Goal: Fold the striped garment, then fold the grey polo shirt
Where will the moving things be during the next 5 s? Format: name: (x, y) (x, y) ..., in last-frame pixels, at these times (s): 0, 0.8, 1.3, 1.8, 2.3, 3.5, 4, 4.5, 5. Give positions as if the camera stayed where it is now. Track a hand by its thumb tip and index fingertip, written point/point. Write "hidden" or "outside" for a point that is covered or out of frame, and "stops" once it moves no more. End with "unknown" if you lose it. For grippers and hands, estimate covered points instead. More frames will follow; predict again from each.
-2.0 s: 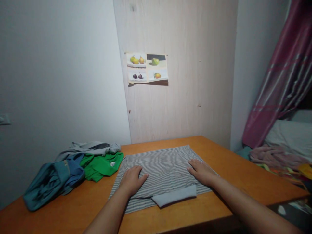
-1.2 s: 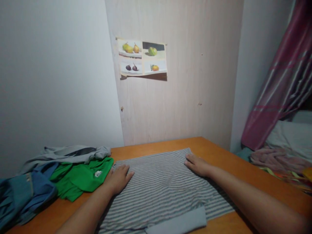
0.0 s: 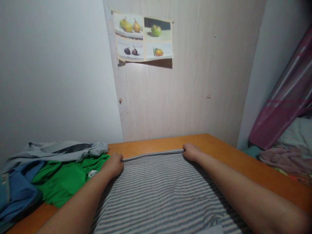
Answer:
grey striped polo shirt: (161, 192) (165, 222) (172, 233) (171, 227) (168, 228) (172, 228) stops
left hand: (119, 163)/(122, 162) (102, 210)/(98, 215) outside outside outside (168, 206)/(162, 185) (172, 214)/(163, 190) (173, 215)/(163, 189) (171, 214)/(159, 191)
right hand: (186, 153)/(184, 151) (221, 185)/(214, 182) (238, 209)/(224, 198) (242, 220)/(227, 203) (240, 208)/(227, 196) (184, 191)/(181, 178) (167, 203)/(167, 183) (201, 184)/(201, 170) (204, 181)/(205, 169)

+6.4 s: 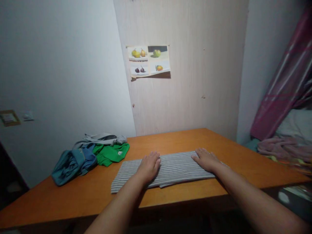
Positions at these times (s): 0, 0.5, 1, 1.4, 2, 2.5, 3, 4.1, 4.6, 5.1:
grey striped polo shirt: (167, 170) (167, 170) (167, 170) (167, 170) (167, 170) (167, 170) (169, 168) (168, 166) (167, 153) (165, 150)
left hand: (159, 162)/(159, 156) (168, 162)/(166, 156) (175, 166)/(170, 157) (175, 166)/(169, 157) (174, 165)/(169, 157) (150, 182)/(150, 172) (138, 183)/(137, 186) (134, 179)/(136, 178) (131, 143)/(129, 146) (129, 137)/(126, 144)
right hand: (193, 156)/(196, 151) (192, 156)/(196, 151) (192, 156)/(196, 150) (175, 162)/(176, 156) unknown

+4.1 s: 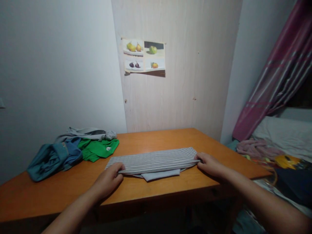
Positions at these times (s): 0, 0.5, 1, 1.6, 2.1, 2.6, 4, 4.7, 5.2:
grey striped polo shirt: (156, 162) (156, 149) (154, 147) (153, 144) (155, 162) (156, 165) (156, 168) stops
left hand: (121, 175)/(124, 174) (120, 139)/(118, 142) (118, 133)/(114, 139) (119, 132)/(115, 138) (115, 175)/(116, 176) (109, 182)/(110, 185) (101, 170)/(102, 174) (123, 161)/(117, 167) (122, 159)/(123, 160)
right hand: (200, 165)/(197, 163) (196, 132)/(196, 134) (196, 131)/(198, 134) (192, 130)/(194, 133) (198, 159)/(199, 159) (210, 166)/(206, 166) (134, 164)/(136, 159) (132, 168)/(136, 159) (132, 167)/(136, 159)

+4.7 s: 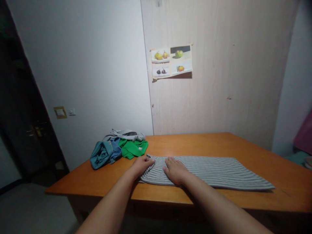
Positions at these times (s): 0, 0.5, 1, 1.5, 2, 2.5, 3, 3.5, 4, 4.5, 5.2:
grey striped polo shirt: (197, 172) (198, 171) (195, 170) (195, 170) (195, 170) (195, 170) (195, 170) (195, 170) (195, 170) (195, 170) (190, 169)
left hand: (155, 161)/(149, 165) (155, 158)/(154, 159) (139, 157)/(139, 156) (160, 166)/(155, 160) (148, 159)/(146, 160) (158, 161)/(155, 157) (167, 166)/(163, 160) (171, 165)/(166, 162) (188, 166)/(183, 161) (188, 168)/(182, 160) (187, 168)/(181, 159)

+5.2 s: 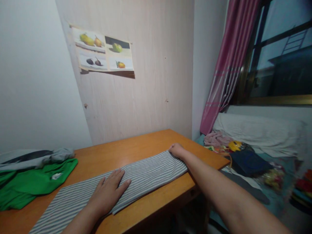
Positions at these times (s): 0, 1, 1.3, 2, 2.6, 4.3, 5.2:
left hand: (128, 182)/(124, 172) (128, 181)/(124, 172) (150, 175)/(148, 168) (162, 145)/(162, 149) (162, 142)/(163, 143) (166, 160)/(168, 163) (113, 189)/(113, 180)
right hand: (170, 151)/(170, 152) (179, 158)/(176, 157) (186, 168)/(181, 167) (178, 145)/(178, 146) (170, 141)/(164, 145) (164, 156)/(164, 156) (159, 168)/(159, 161)

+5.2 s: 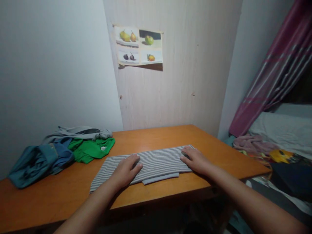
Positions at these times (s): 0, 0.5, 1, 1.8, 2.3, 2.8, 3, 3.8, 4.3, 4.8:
left hand: (142, 165)/(141, 159) (146, 175)/(145, 179) (150, 160)/(149, 167) (145, 161)/(144, 161) (157, 164)/(154, 154) (156, 162)/(152, 154) (145, 158)/(140, 155) (124, 164)/(117, 158) (124, 163)/(116, 158) (124, 163)/(119, 159)
right hand: (181, 158)/(181, 152) (176, 172)/(173, 174) (169, 154)/(166, 157) (168, 156)/(171, 152) (168, 156)/(171, 149) (179, 152)/(185, 147) stops

